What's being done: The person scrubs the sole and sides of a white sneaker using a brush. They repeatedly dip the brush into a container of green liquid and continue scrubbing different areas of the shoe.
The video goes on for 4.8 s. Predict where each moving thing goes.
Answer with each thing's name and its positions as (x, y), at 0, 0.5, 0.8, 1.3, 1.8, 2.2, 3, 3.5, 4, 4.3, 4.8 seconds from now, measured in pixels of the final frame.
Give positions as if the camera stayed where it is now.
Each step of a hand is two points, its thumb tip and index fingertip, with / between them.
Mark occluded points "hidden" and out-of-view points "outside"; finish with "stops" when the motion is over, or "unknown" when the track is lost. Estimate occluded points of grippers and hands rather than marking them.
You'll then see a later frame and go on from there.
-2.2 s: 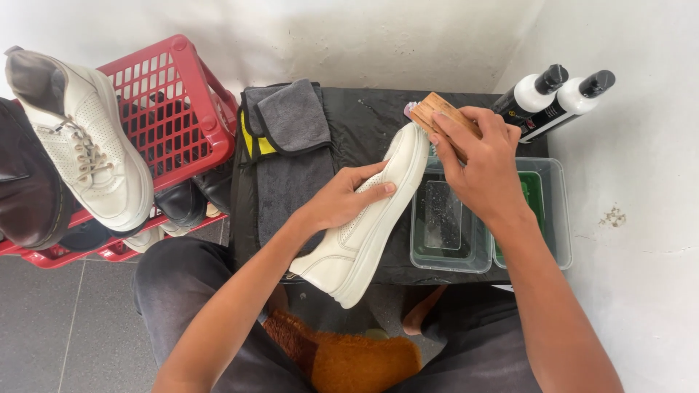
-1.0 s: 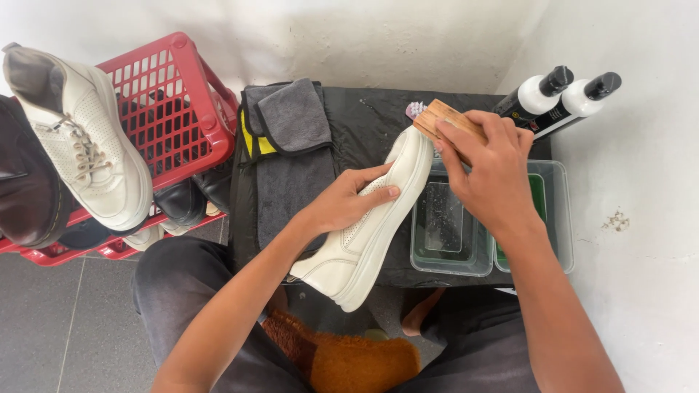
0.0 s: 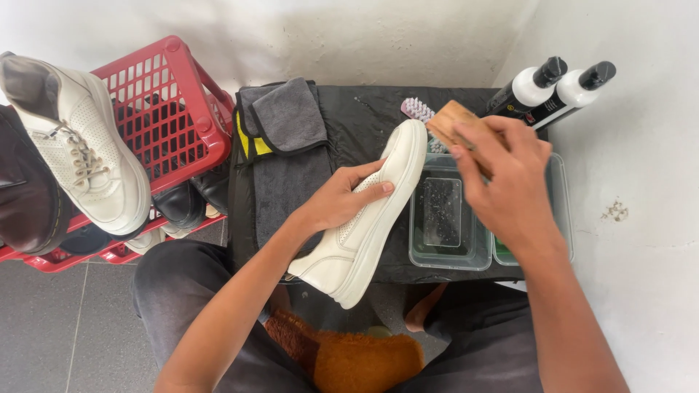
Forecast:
wooden scrub brush: (462, 131) (536, 187) (525, 185) (522, 185) (525, 183) (503, 157) (443, 129) (442, 141) (437, 133) (438, 131) (440, 146)
right hand: (458, 151)/(456, 127) (537, 194)/(543, 180) (526, 199)/(526, 177) (525, 200)/(527, 178) (529, 198)/(532, 174) (496, 174)/(502, 145) (439, 143)/(438, 121) (438, 157)/(436, 133) (431, 149)/(431, 125) (434, 149)/(437, 124) (431, 164)/(439, 139)

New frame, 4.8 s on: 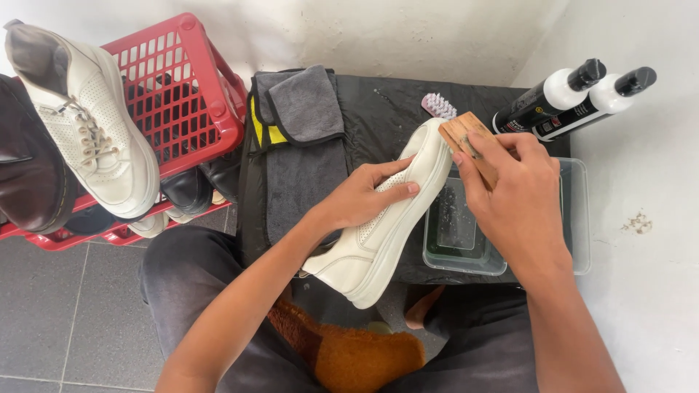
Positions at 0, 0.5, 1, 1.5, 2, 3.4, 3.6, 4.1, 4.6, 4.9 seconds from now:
wooden scrub brush: (471, 144) (471, 147) (464, 123) (463, 117) (468, 139) (462, 126) (466, 148) (464, 129) (463, 125) (467, 155)
right hand: (460, 162)/(470, 137) (455, 159)/(464, 139) (456, 130)/(463, 113) (449, 129)/(459, 111) (456, 147)/(470, 129) (451, 130)/(464, 113) (452, 157)/(469, 138) (450, 137)/(467, 119) (448, 134)/(465, 116) (454, 166)/(472, 147)

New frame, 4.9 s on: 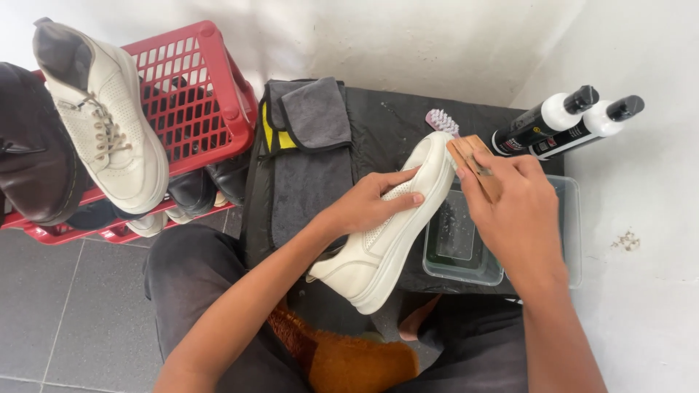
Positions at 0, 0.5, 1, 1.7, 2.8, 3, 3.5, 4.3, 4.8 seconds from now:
wooden scrub brush: (474, 165) (471, 167) (470, 162) (472, 167) (472, 171) (468, 146) (470, 153) (472, 146) (471, 144)
right hand: (462, 175)/(479, 158) (458, 178)/(475, 161) (455, 179)/(471, 161) (459, 180)/(476, 161) (457, 183)/(473, 164) (453, 154)/(468, 138) (456, 164)/(473, 147) (459, 153)/(476, 137) (457, 153)/(474, 134)

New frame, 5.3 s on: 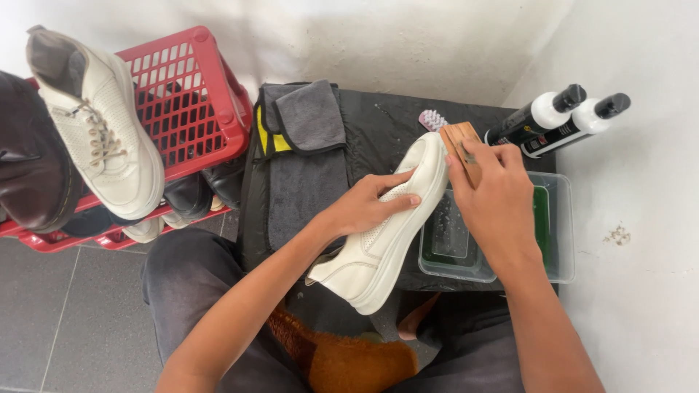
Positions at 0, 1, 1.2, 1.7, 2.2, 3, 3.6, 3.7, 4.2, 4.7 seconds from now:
wooden scrub brush: (463, 151) (470, 165) (463, 139) (465, 150) (469, 153) (461, 138) (463, 141) (464, 140) (471, 152) (476, 163)
right hand: (449, 159)/(466, 142) (457, 175)/(474, 159) (448, 147)/(462, 131) (451, 155)/(464, 140) (459, 159)/(470, 143) (449, 140)/(459, 126) (450, 150)/(463, 132) (452, 147)/(463, 133) (458, 162)/(475, 147) (461, 173)/(481, 158)

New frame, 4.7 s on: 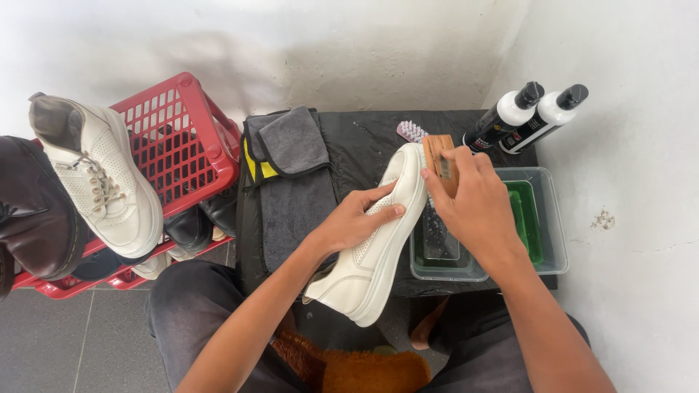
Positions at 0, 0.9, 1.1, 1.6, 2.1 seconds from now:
wooden scrub brush: (440, 163) (439, 171) (441, 182) (438, 184) (433, 167)
right hand: (427, 174)/(445, 157) (423, 186)/(445, 168) (424, 198)/(446, 180) (417, 198)/(440, 180) (416, 179)/(437, 164)

